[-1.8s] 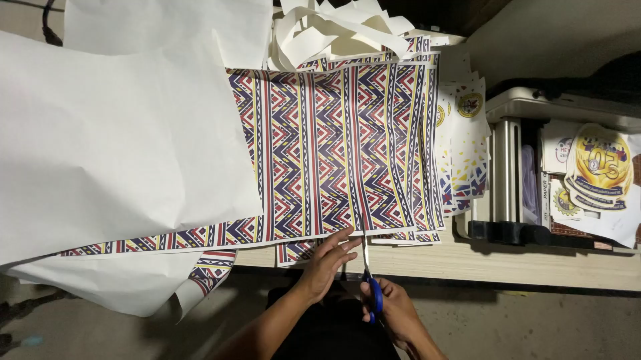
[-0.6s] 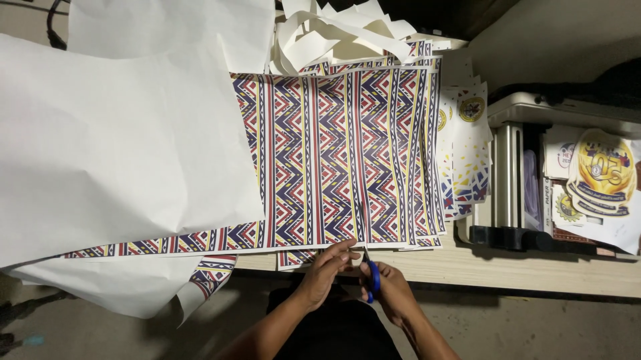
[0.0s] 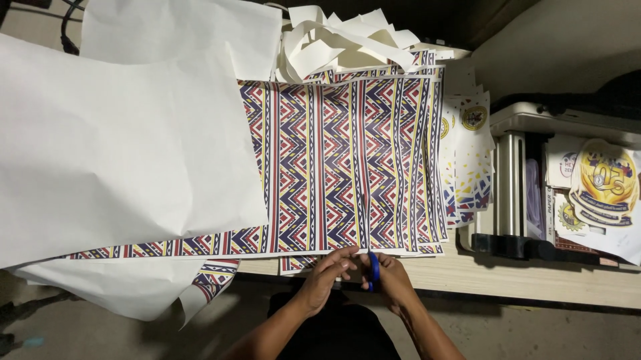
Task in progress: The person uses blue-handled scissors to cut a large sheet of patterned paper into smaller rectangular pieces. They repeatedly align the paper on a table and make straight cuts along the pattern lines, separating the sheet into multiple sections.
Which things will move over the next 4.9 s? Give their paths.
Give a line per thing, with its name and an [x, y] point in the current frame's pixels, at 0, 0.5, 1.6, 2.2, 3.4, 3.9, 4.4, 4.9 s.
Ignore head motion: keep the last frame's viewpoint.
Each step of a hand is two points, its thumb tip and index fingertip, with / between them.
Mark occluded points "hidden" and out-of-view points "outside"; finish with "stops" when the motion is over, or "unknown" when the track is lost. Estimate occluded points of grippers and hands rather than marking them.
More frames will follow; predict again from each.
blue-handled scissors: [372, 256] [368, 240] [366, 204] [364, 188] [369, 173] [372, 157] [372, 150] [373, 141]
left hand: [346, 263]/[358, 251] [345, 263]/[357, 252] [344, 266]/[358, 253] [343, 266]/[357, 254] [368, 242]/[362, 245] [369, 243]/[366, 246] [366, 247]/[365, 248] [369, 239]/[360, 243]
right hand: [365, 258]/[362, 260] [361, 241]/[359, 247] [358, 207]/[359, 216] [355, 191]/[356, 199] [361, 173]/[358, 185] [362, 157]/[360, 166] [361, 151]/[362, 161] [362, 143]/[366, 152]

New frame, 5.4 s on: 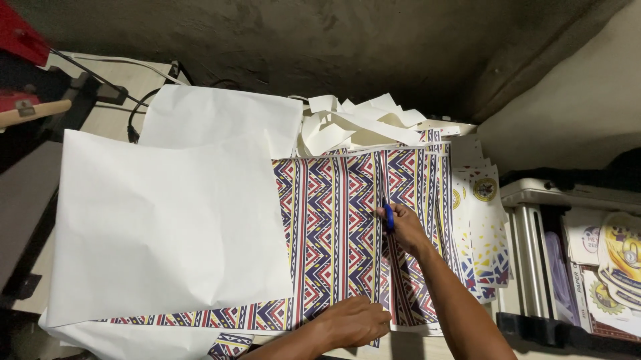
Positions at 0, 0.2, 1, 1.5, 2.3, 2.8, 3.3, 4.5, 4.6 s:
blue-handled scissors: [388, 207] [388, 200] [405, 198] [420, 260] outside outside [393, 359] [391, 332] [391, 323]
large patterned paper sheet with white back: [248, 237] [249, 236] [245, 239] [253, 241] [250, 250] [249, 252] [247, 257] [251, 259] [252, 258]
left hand: [381, 329]/[373, 331] [378, 331]/[374, 332] [375, 336]/[387, 304] [353, 313]/[362, 300] [359, 318]/[365, 319] [360, 319]/[365, 322] [367, 326]/[370, 328] [371, 339]/[373, 341] [371, 337]/[372, 340]
right hand: [378, 210]/[378, 215] [379, 202]/[378, 207] [396, 205]/[399, 203] [419, 262]/[414, 272] outside outside [382, 358]/outside [382, 330]/[383, 337] [380, 320]/[377, 323]

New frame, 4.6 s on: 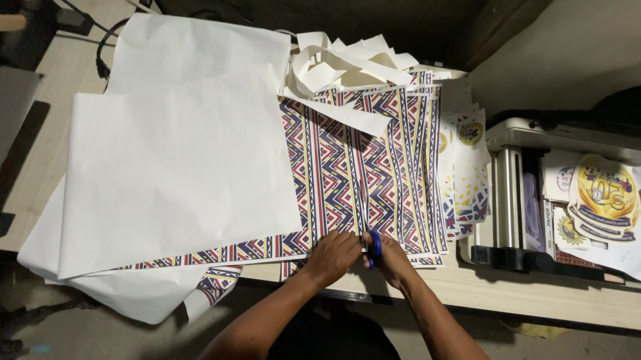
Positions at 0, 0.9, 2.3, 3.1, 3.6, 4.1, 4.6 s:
blue-handled scissors: [374, 237] [369, 220] [366, 170] [363, 154] [367, 160] [365, 162] [364, 154]
large patterned paper sheet with white back: [242, 176] [241, 176] [246, 173] [242, 169] [237, 156] [232, 158] [230, 159]
left hand: [355, 248]/[356, 250] [356, 248]/[353, 253] [356, 256]/[352, 257] [353, 260]/[349, 259] [352, 111]/[350, 86] [351, 97]/[345, 102] [352, 100]/[345, 106]
right hand: [364, 234]/[361, 239] [360, 220]/[359, 228] [359, 171]/[357, 178] [353, 159]/[356, 166] [364, 161]/[360, 166] [355, 164]/[359, 169] [353, 154]/[358, 162]

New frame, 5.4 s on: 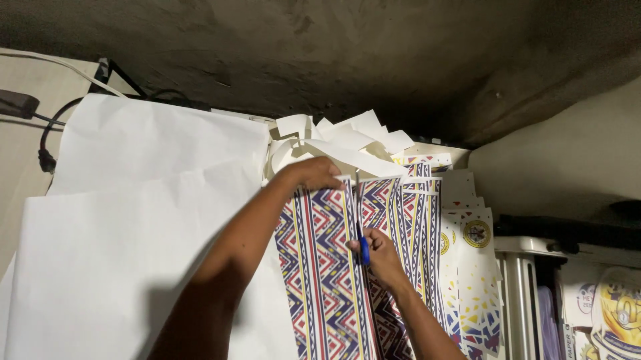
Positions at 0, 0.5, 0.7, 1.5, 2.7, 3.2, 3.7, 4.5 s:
blue-handled scissors: [363, 239] [376, 261] [380, 256] [404, 324] outside outside outside [357, 339]
large patterned paper sheet with white back: [200, 272] [210, 277] [216, 272] [214, 279] [218, 286] [222, 292] [220, 295] [220, 301]
left hand: [345, 188]/[332, 193] [329, 242]/[326, 223] [295, 332]/[298, 297] [316, 358]/[320, 341] outside/[340, 358] outside outside outside
right hand: [349, 241]/[353, 241] [369, 272]/[371, 266] [377, 266]/[381, 266] [399, 331]/[396, 330] outside outside outside [348, 341]/[347, 348]

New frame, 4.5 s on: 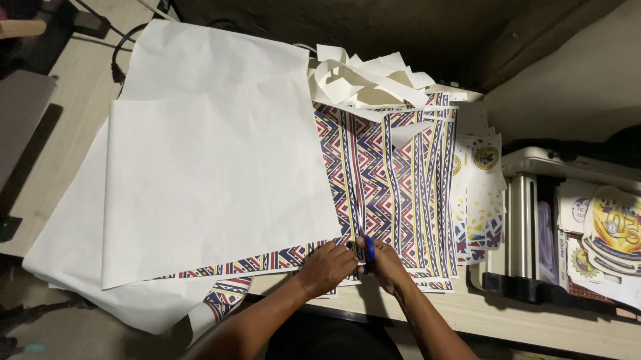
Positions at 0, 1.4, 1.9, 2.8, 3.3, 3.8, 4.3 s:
blue-handled scissors: [367, 239] [362, 208] [360, 196] [357, 200] [357, 195] [357, 183] [357, 175]
large patterned paper sheet with white back: [250, 188] [250, 182] [249, 180] [238, 167] stops
left hand: [352, 267]/[348, 267] [349, 270]/[350, 267] [355, 272]/[349, 268] [348, 100]/[343, 107] [350, 104]/[345, 110] [349, 109]/[345, 114] [342, 108]/[344, 110]
right hand: [359, 239]/[357, 247] [352, 210]/[352, 218] [351, 199]/[355, 208] [348, 203]/[352, 208] [344, 195]/[350, 202] [346, 182]/[349, 188] [345, 175]/[348, 182]

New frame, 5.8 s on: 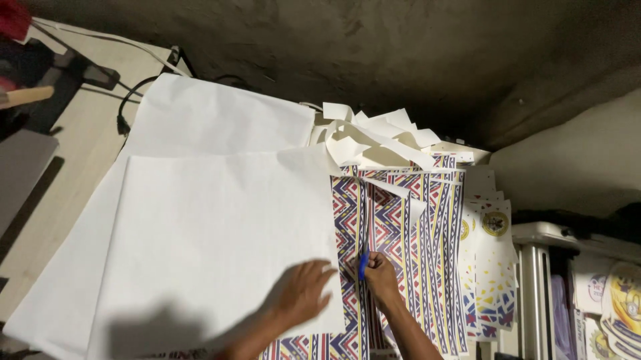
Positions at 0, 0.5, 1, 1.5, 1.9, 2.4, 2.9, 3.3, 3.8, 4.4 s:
blue-handled scissors: [365, 254] [370, 255] [354, 258] [400, 224] [440, 236] [440, 245] [442, 254] [450, 307] outside outside
large patterned paper sheet with white back: [235, 255] [243, 256] [231, 259] [250, 246] [186, 232] [269, 261] [290, 248] [294, 253] [299, 255] [302, 260]
left hand: [329, 296]/[333, 269] [332, 334]/[333, 297] [324, 319]/[315, 292] [85, 261]/[48, 252] [93, 251]/[84, 254] [257, 305]/[264, 297] [301, 302]/[327, 286] [352, 355]/[359, 340] outside outside
right hand: [357, 262]/[362, 260] [362, 261]/[361, 262] [341, 260]/[342, 261] [389, 228]/[398, 222] [423, 243]/[437, 237] [427, 254]/[436, 252] [428, 261]/[433, 259] [435, 311]/[442, 312] outside outside

